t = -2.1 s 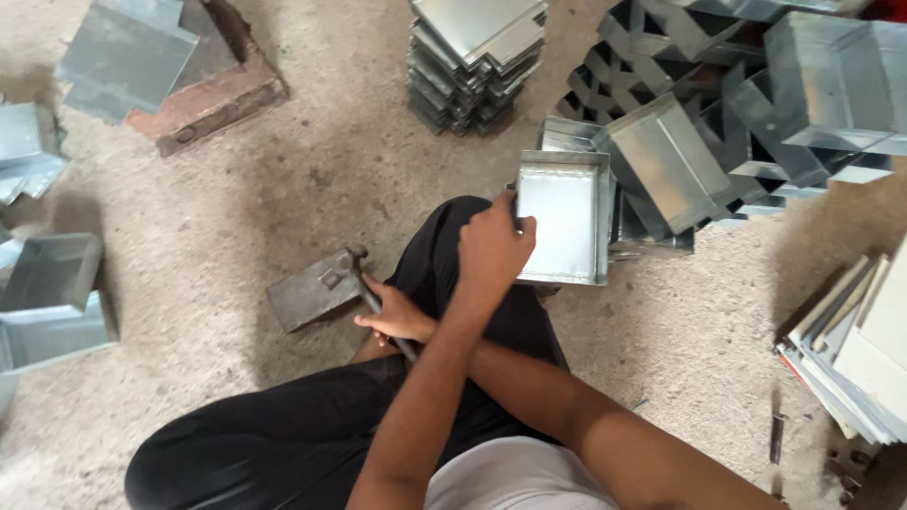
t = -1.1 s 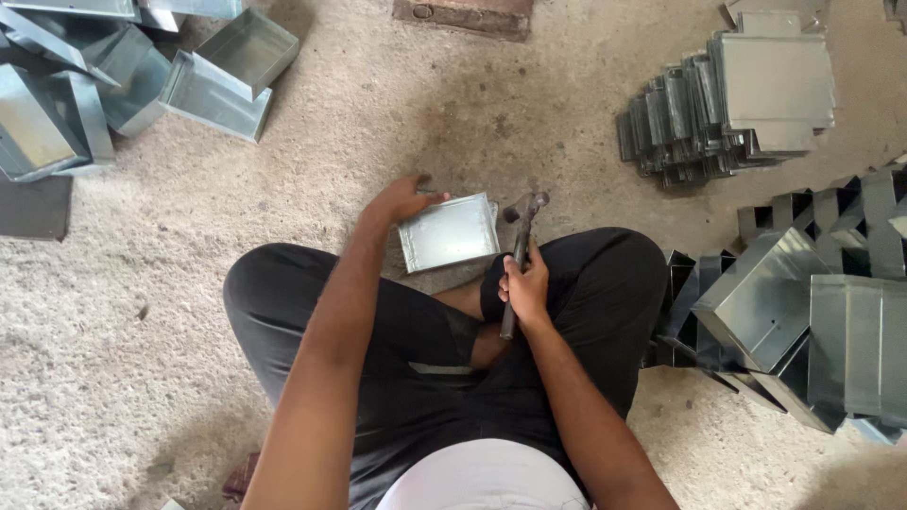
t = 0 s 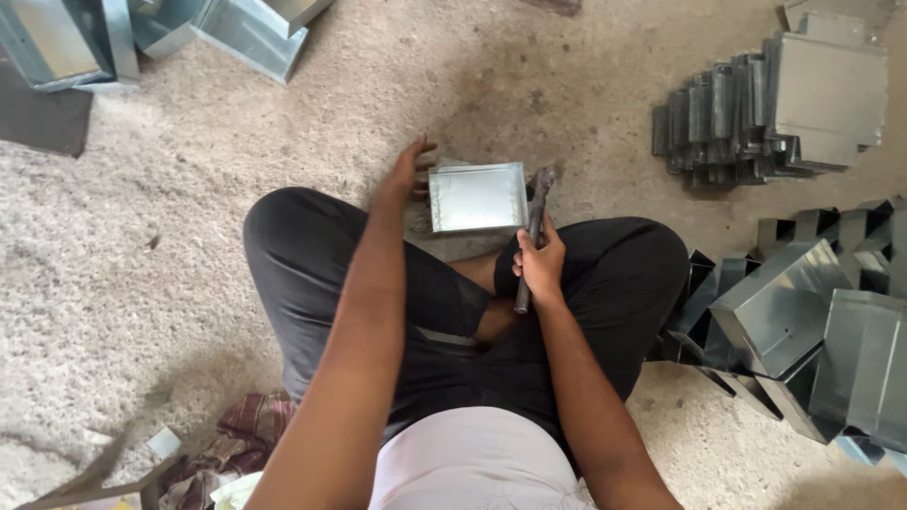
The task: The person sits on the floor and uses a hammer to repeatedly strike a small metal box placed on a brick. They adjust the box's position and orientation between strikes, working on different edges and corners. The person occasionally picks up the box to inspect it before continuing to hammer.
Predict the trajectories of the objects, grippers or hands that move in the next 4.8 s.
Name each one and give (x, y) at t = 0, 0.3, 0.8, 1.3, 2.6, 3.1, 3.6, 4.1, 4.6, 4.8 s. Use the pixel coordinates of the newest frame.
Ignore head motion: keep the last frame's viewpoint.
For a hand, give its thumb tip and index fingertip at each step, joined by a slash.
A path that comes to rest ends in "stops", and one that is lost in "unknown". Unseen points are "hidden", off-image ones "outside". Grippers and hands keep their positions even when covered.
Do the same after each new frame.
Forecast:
ball-peen hammer: (534, 227) (532, 228) (529, 226) (540, 225) (541, 223) (640, 196) (571, 180) (546, 202) (551, 250) (566, 232)
shallow sheet-metal box: (478, 198) (474, 201) (474, 203) (474, 205) (461, 180) (462, 170) (460, 171) (460, 171) (465, 173) (507, 145)
left hand: (422, 136)/(436, 147) (415, 152)/(442, 157) (470, 179)/(453, 144) (468, 182)/(482, 152) (473, 159)/(492, 139) (479, 169)/(483, 154) (480, 169)/(483, 154) (481, 164)/(481, 152) (479, 158)/(485, 145) (472, 166)/(471, 142)
right hand: (519, 232)/(539, 207) (518, 233)/(538, 209) (511, 236)/(532, 210) (525, 245)/(544, 215) (537, 240)/(551, 217) (596, 250)/(634, 212) (559, 223)/(581, 187) (542, 231)/(555, 197) (537, 275)/(557, 239) (546, 276)/(578, 230)

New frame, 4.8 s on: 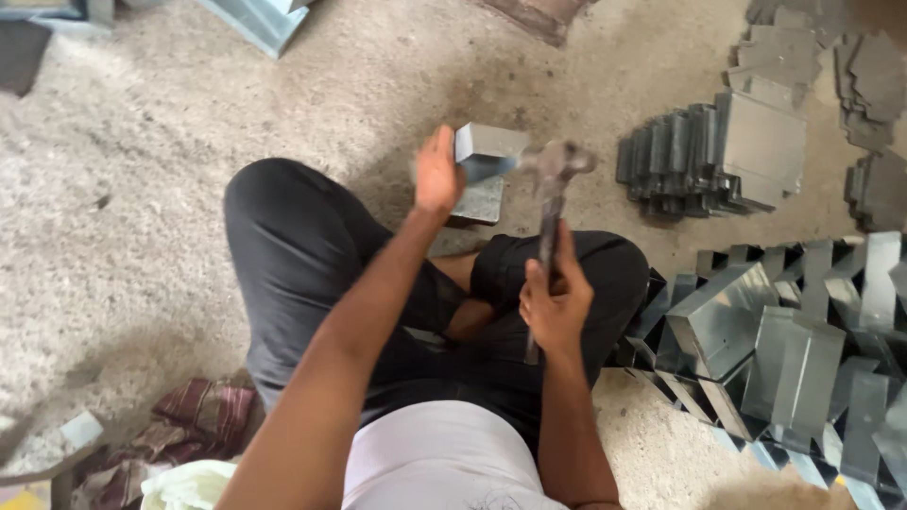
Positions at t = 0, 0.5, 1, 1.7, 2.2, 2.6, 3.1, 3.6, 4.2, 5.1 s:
ball-peen hammer: (548, 227) (479, 202) (482, 194) (541, 216) (512, 241) (544, 229) (515, 273) (588, 260) (521, 293) (551, 230)
shallow sheet-metal box: (486, 153) (487, 166) (486, 161) (441, 187) (434, 191) (449, 176) (454, 176) (484, 180) (490, 171) (442, 180)
left hand: (451, 169)/(453, 147) (458, 186)/(451, 161) (453, 184)/(447, 160) (419, 183)/(412, 146) (466, 207)/(464, 186) (472, 153)/(457, 161) (475, 149)/(457, 163) (438, 164)/(439, 185) (454, 149)/(449, 168) (465, 151)/(443, 168)
right hand: (528, 265)/(558, 226) (481, 236)/(496, 189) (477, 228)/(491, 186) (528, 245)/(547, 214) (505, 249)/(516, 226) (528, 258)/(551, 231) (507, 289)/(522, 261) (559, 308)/(598, 263) (514, 308)/(529, 278) (537, 260)/(558, 227)

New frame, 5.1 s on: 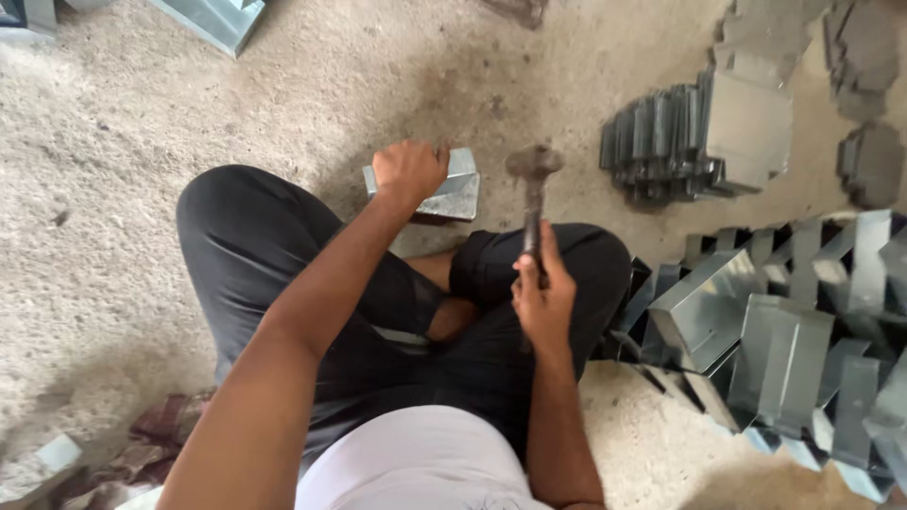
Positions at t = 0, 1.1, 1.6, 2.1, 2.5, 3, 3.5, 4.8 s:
ball-peen hammer: (533, 224) (502, 226) (477, 198) (496, 213) (638, 207) (551, 172) (507, 239) (460, 193)
shallow sheet-metal box: (419, 176) (393, 194) (400, 187) (413, 158) (415, 174) (414, 171) (416, 170) (462, 161)
left hand: (441, 143)/(420, 162) (423, 171)/(430, 165) (411, 164)/(422, 155) (427, 159)/(435, 140) (434, 163)/(437, 148) (434, 162)/(435, 155) (430, 156)/(433, 147) (432, 185)/(424, 163)
right hand: (520, 256)/(541, 220) (485, 251)/(507, 218) (479, 228)/(492, 196) (489, 240)/(506, 212) (577, 241)/(636, 218) (528, 222)/(560, 184) (496, 258)/(510, 226) (466, 235)/(474, 187)

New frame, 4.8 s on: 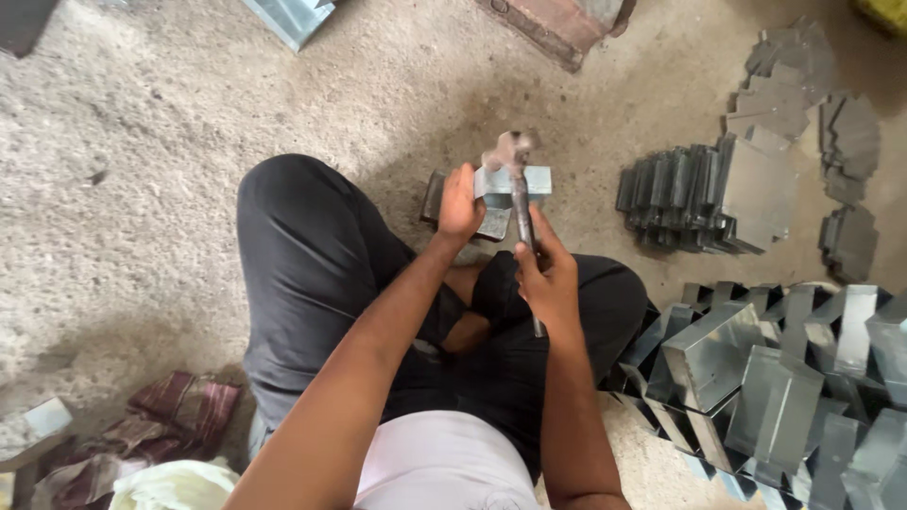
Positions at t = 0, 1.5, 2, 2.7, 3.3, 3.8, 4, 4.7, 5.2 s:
ball-peen hammer: (522, 213) (622, 258) (515, 303) (554, 267) (524, 253) (524, 263) (545, 238) (562, 214) (541, 228)
shallow sheet-metal box: (512, 184) (464, 186) (465, 188) (503, 193) (508, 186) (448, 181) (456, 185) (454, 206) (458, 212)
left hand: (477, 199)/(477, 177) (499, 181)/(474, 182) (506, 177)/(476, 182) (464, 171)/(460, 185) (469, 172)/(467, 182) (481, 206)/(478, 195) (484, 184)/(472, 149) (438, 190)/(444, 165) (437, 191)/(440, 160)
right hand: (519, 251)/(535, 210) (588, 308)/(633, 282) (503, 330)/(527, 298) (531, 306)/(536, 283) (517, 289)/(536, 251) (513, 277)/(535, 251) (529, 270)/(555, 246) (549, 260)/(572, 237) (538, 260)/(552, 239)

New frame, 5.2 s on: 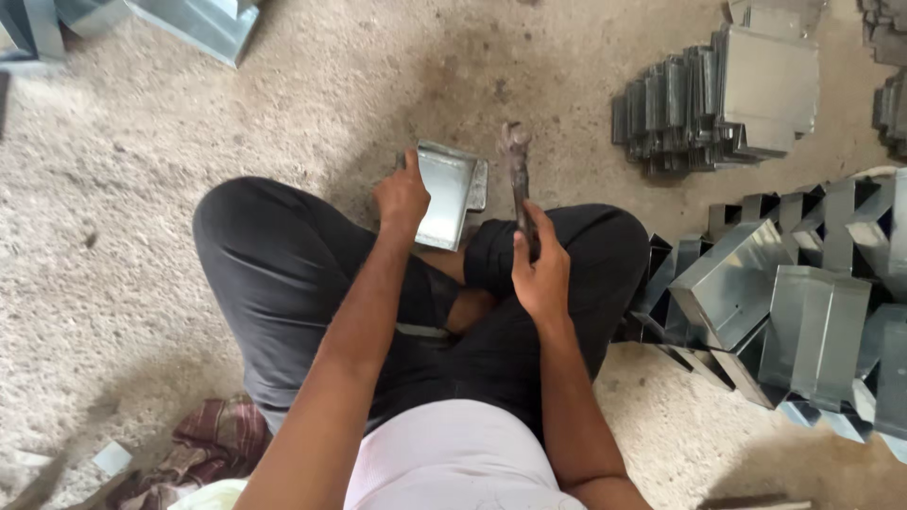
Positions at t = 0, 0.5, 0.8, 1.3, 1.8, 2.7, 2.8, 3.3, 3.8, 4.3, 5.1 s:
ball-peen hammer: (520, 195) (498, 239) (496, 242) (485, 252) (488, 240) (483, 239) (473, 239) (508, 231) (519, 219) (523, 232) (553, 192)
shallow sheet-metal box: (438, 197) (434, 202) (340, 70) hidden hidden hidden hidden hidden hidden hidden hidden
shallow sheet-metal box: (816, 333) (816, 333) (816, 333) (816, 333) (830, 309) (439, 189) (435, 185) (434, 192) (438, 212) (440, 179) (445, 181)
left hand: (410, 182)/(404, 148) (410, 186)/(393, 151) (313, 85)/(267, 86) (322, 139)/(302, 118) (396, 140)/(397, 132) (424, 142)/(414, 134) (422, 157)/(414, 128) (428, 164)/(440, 142) (446, 186)/(471, 170) (459, 166)/(480, 144) (466, 164)/(467, 157)
right hand: (518, 235)/(529, 208) (488, 257)/(503, 236) (482, 260)/(501, 237) (522, 257)/(527, 240) (788, 301)/(806, 292) (483, 225)/(505, 192) (478, 223)/(498, 198) (496, 214)/(513, 192) (510, 230)/(528, 192) (507, 230)/(529, 199) (540, 210)/(564, 169)

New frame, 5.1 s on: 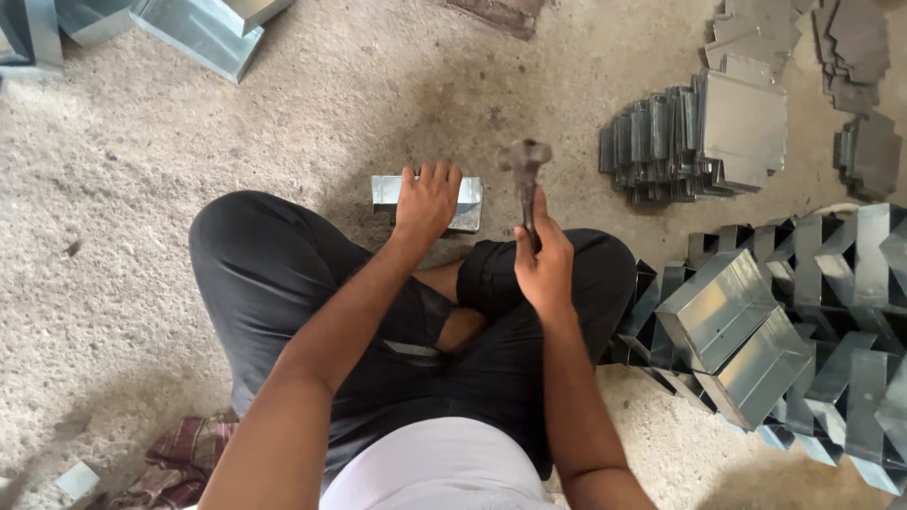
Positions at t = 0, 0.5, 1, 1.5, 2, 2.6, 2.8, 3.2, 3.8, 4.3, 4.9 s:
ball-peen hammer: (527, 210) (514, 254) (579, 201) (488, 201) (465, 208) (498, 243) (500, 243) (492, 238) (529, 223) (535, 239) (506, 262)
shallow sheet-metal box: (425, 197) (422, 183) (465, 182) (471, 176) (465, 177) (431, 203) (428, 206) (407, 196) (417, 163) (411, 176) (408, 194)
left hand: (446, 181)/(446, 175) (438, 175)/(440, 158) (433, 192)/(425, 164) (439, 196)/(433, 173) (437, 195)/(433, 177) (407, 182)/(392, 158) (406, 181)/(396, 158) (434, 188)/(424, 164) (441, 206)/(435, 195) (445, 185)/(431, 189) (445, 171)/(430, 188)
right hand: (515, 226)/(537, 187) (500, 251)/(518, 221) (541, 235)/(598, 191) (480, 227)/(502, 183) (466, 235)/(471, 190) (485, 247)/(506, 215) (488, 244)/(511, 216) (478, 246)/(502, 216) (512, 247)/(535, 219) (520, 266)/(557, 233) (493, 275)/(516, 238)

